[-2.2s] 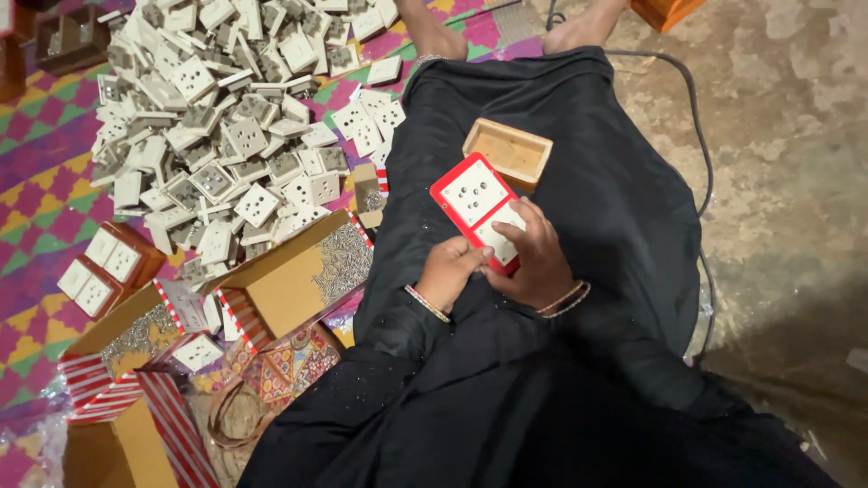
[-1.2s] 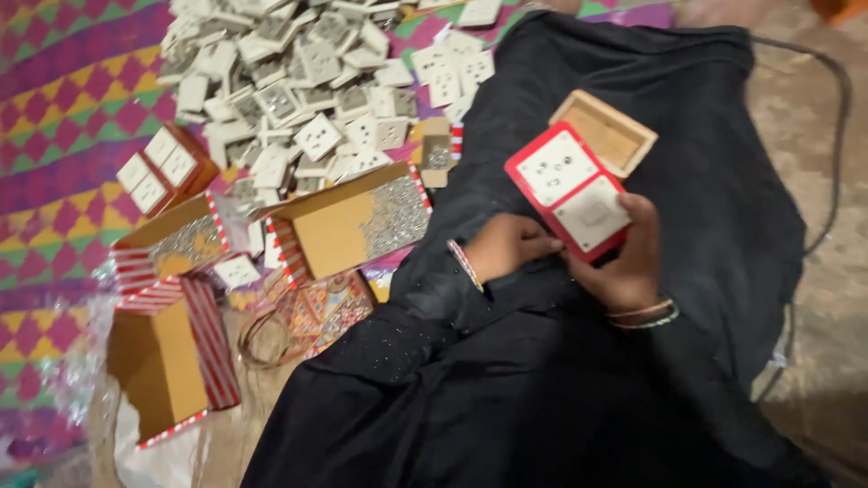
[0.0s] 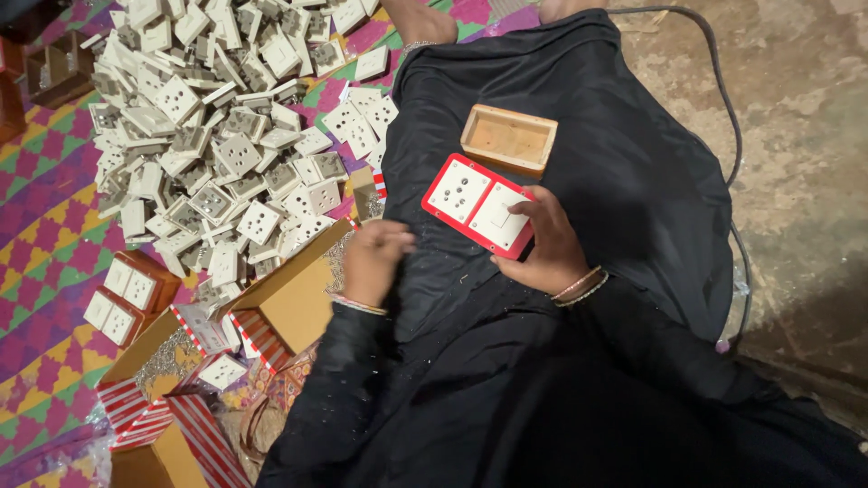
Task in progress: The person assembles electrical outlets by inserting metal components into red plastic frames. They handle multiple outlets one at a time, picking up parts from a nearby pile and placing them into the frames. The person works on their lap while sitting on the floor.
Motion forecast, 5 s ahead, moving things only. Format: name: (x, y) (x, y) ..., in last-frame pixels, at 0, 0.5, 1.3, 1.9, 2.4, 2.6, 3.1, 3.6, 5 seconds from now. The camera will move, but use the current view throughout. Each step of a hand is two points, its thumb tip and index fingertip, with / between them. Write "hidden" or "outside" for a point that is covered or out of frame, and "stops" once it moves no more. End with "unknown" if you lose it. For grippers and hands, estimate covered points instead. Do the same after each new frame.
red faceplate with white socket and switch: (480, 206) (477, 209) (487, 194) (466, 188) (466, 185) (465, 185) (467, 192) (464, 194) (467, 200)
left hand: (404, 238)/(402, 233) (500, 245)/(498, 242) (490, 238)/(488, 251) (478, 224)/(479, 228) (477, 219)/(479, 224) (478, 218)/(479, 224) (489, 210)/(485, 224) (478, 200)/(468, 222) (363, 215)/(362, 204)
right hand: (497, 258)/(514, 208) (496, 256)/(510, 209) (498, 244)/(528, 201) (491, 252)/(504, 219) (490, 248)/(507, 218) (492, 246)/(506, 219) (500, 239)/(507, 218) (506, 228)/(504, 218) (511, 229)/(505, 222)

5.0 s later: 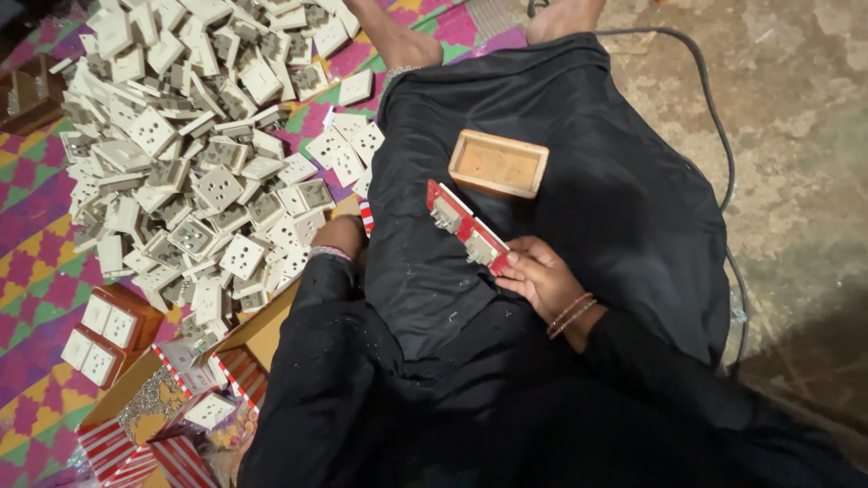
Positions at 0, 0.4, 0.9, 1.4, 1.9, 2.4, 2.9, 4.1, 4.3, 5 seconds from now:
left hand: (359, 239)/(358, 228) (412, 235)/(415, 229) (497, 260)/(498, 255) (499, 258)/(501, 251) (499, 259)/(499, 255) (499, 259)/(498, 256) (501, 257)/(500, 252) (431, 249)/(425, 248) (439, 255)/(432, 255) (488, 285)/(478, 272)

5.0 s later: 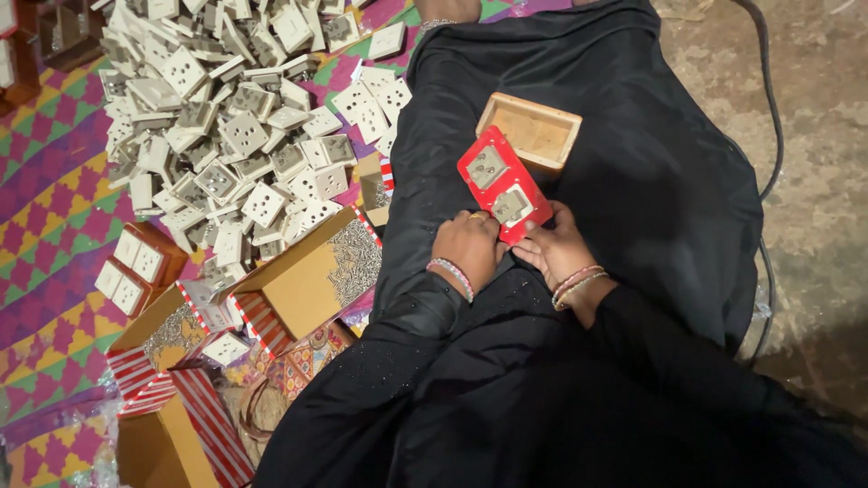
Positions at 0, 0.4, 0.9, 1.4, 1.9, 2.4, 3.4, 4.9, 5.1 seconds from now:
red faceplate with white socket and switch: (503, 184) (537, 154) (548, 150) (546, 151) (523, 160) (497, 187) stops
left hand: (503, 246)/(493, 233) (486, 239)/(489, 236) (515, 253)/(511, 248) (515, 257)/(512, 250) (490, 229)/(493, 230) (504, 229)/(501, 230) (509, 250)/(510, 235) (506, 237)/(502, 236) (502, 233)/(495, 234)
right hand: (527, 220)/(534, 204) (560, 203)/(567, 184) (572, 199)/(579, 179) (567, 197)/(573, 177) (553, 201)/(558, 183) (534, 212)/(530, 197) stops

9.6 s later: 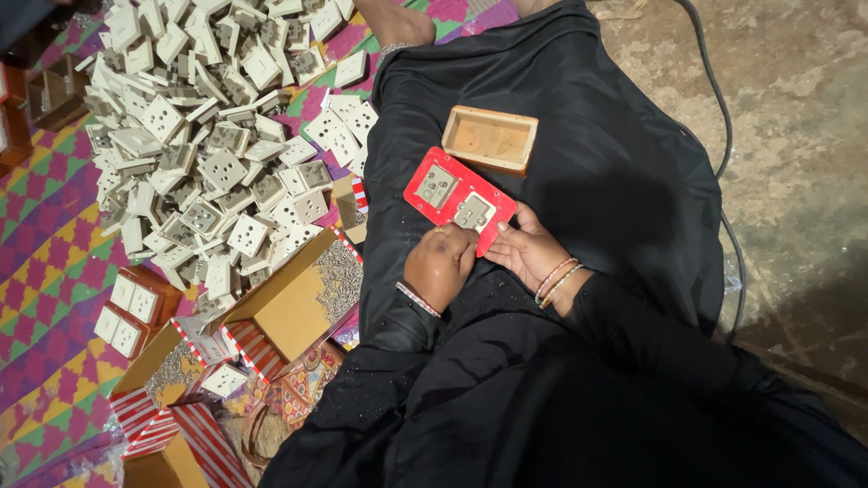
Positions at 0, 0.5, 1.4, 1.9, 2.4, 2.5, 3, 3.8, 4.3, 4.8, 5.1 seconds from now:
red faceplate with white socket and switch: (458, 201) (459, 202) (459, 202) (467, 197) (491, 172) (492, 169) (493, 166) (470, 187) (459, 204) stops
left hand: (474, 243)/(474, 239) (475, 243)/(476, 238) (466, 245)/(462, 240) (443, 247)/(444, 244) (479, 269)/(478, 266) (486, 258)/(488, 255) (518, 227)/(520, 222) (482, 235)/(480, 232) (486, 221)/(488, 215) stops
right hand: (502, 221)/(498, 203) (500, 223)/(497, 203) (501, 223)/(497, 205) (507, 219)/(504, 203) (525, 207)/(528, 190) (526, 204)/(530, 186) (530, 202)/(529, 182) (508, 218)/(509, 204) (498, 232)/(495, 215) stops

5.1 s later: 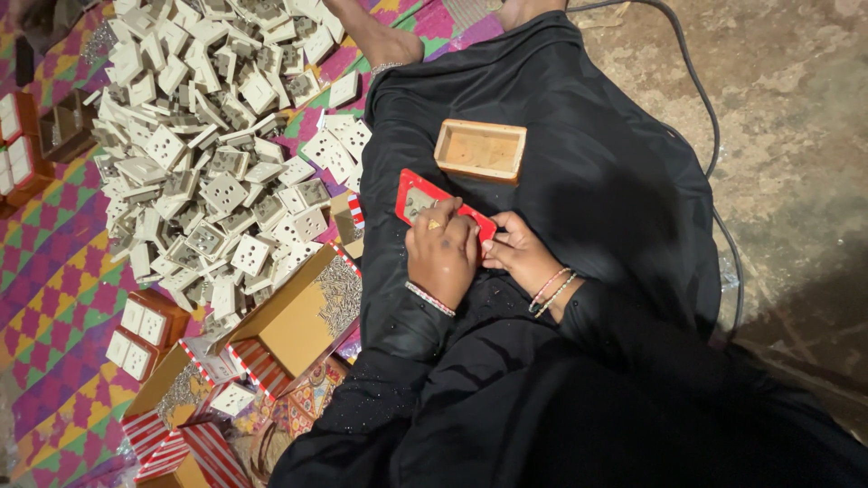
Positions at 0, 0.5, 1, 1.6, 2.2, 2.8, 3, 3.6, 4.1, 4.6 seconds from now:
red faceplate with white socket and switch: (446, 216) (447, 214) (448, 215) (451, 215) (453, 222) (479, 180) (479, 181) (474, 184) (464, 192) (458, 204)
left hand: (474, 227)/(469, 222) (478, 230)/(473, 226) (462, 242)/(462, 233) (368, 247)/(362, 248) (360, 301)/(358, 294) (356, 240)/(354, 238) (357, 249)/(354, 241) (355, 246)/(350, 237) (353, 245)/(348, 237) (355, 232)/(355, 224)
right hand: (485, 241)/(483, 228) (485, 241)/(484, 228) (488, 237)/(487, 226) (490, 241)/(489, 225) (496, 243)/(492, 228) (516, 219)/(517, 200) (516, 219)/(516, 201) (513, 215)/(514, 197) (504, 217)/(502, 203) (499, 224)/(497, 207)

